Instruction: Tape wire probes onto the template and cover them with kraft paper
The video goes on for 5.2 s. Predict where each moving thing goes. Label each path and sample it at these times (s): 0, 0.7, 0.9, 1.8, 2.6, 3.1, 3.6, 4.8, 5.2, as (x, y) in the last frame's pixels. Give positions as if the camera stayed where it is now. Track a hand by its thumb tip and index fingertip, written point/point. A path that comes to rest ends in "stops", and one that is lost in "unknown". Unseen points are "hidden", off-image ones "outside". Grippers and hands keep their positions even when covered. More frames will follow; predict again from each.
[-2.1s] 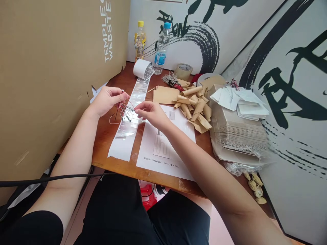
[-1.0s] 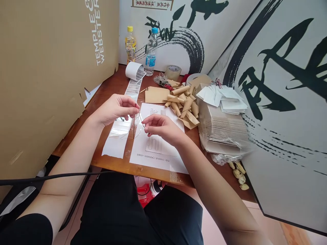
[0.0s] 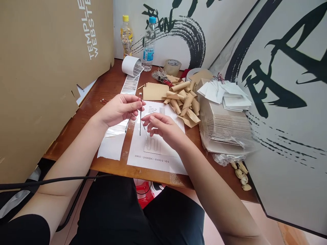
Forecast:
red wire probe harness with black tips: (141, 112) (139, 116) (137, 120) (146, 122) (149, 123) (146, 122) (143, 115) (144, 123) (146, 123)
left hand: (147, 104)/(143, 105) (140, 108)/(143, 106) (141, 112)/(140, 114) (147, 120)/(145, 116) (152, 122)/(152, 117) (155, 118)/(149, 119) (150, 110)/(143, 111) (149, 116)/(144, 114) (148, 112)/(148, 111)
right hand: (146, 118)/(143, 122) (143, 125)/(139, 129) (139, 130)/(136, 137) (145, 121)/(139, 133) (143, 126)/(147, 131) (140, 129)/(142, 135) (146, 119)/(145, 129) (141, 126)/(140, 130) (141, 126)/(139, 138)

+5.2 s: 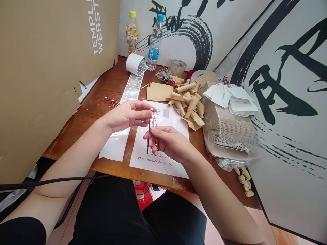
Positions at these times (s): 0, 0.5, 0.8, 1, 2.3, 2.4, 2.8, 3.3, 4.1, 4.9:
red wire probe harness with black tips: (153, 125) (160, 127) (162, 126) (165, 123) (168, 107) (167, 105) (169, 109) (164, 116) (165, 115) (158, 123)
left hand: (157, 114)/(155, 112) (158, 116)/(155, 112) (160, 114)/(157, 115) (160, 115)/(159, 114) (156, 105)/(156, 105) (155, 107)/(154, 107) (159, 113)/(158, 111) (156, 114)/(158, 112) (155, 113)/(159, 113) (151, 116)/(155, 116)
right hand: (148, 128)/(145, 140) (158, 145)/(160, 123) (161, 150)/(160, 128) (170, 139)/(167, 131) (172, 111)/(188, 91) (181, 107)/(185, 103) (169, 116)/(175, 107) (168, 118)/(167, 116) (170, 117)/(169, 114) (163, 126)/(158, 127)

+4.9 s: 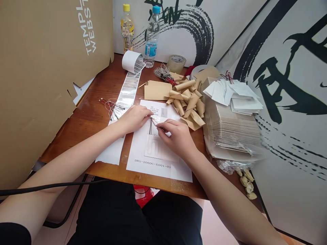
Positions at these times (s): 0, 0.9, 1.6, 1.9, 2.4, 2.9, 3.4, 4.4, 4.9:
right hand: (160, 128)/(155, 129) (157, 127)/(155, 131) (156, 129)/(153, 134) (152, 133)/(152, 138) (153, 132)/(151, 137) (153, 133)/(151, 137) (152, 135)/(151, 141) (152, 137)/(151, 142) (153, 138)/(149, 140)

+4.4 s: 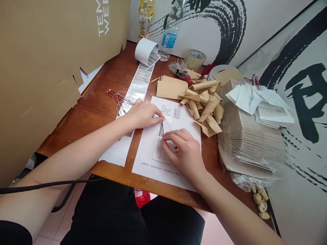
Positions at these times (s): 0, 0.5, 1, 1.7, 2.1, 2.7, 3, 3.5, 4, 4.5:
right hand: (164, 139)/(162, 144) (165, 140)/(161, 143) (169, 136)/(168, 137) (164, 144)/(167, 137) (158, 141)/(159, 134) (167, 138)/(156, 133) (169, 138)/(157, 130) (164, 142)/(153, 133) (193, 124)/(192, 114) (165, 144)/(158, 135)

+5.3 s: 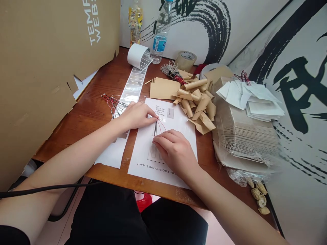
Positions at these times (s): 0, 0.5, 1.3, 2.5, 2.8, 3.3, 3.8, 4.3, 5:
left hand: (157, 118)/(157, 119) (157, 122)/(157, 118) (159, 123)/(156, 119) (157, 127)/(156, 119) stops

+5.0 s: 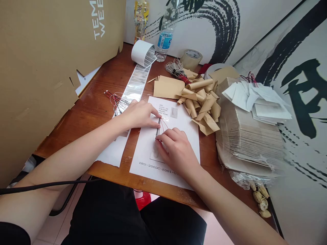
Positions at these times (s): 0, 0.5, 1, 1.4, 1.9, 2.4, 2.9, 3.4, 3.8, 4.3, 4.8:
left hand: (161, 126)/(159, 117) (162, 123)/(159, 118) (161, 124)/(160, 118) (161, 127)/(160, 118) (160, 129)/(159, 118) (160, 130)/(159, 118) (160, 134)/(159, 118) stops
right hand: (159, 139)/(156, 143) (159, 139)/(157, 144) (161, 140)/(156, 145) (159, 141)/(155, 144) (160, 141)/(156, 146) (159, 142)/(156, 146) (159, 143)/(156, 148) (167, 144)/(155, 146) (166, 146)/(154, 147) (165, 147)/(156, 150) (164, 144)/(156, 150)

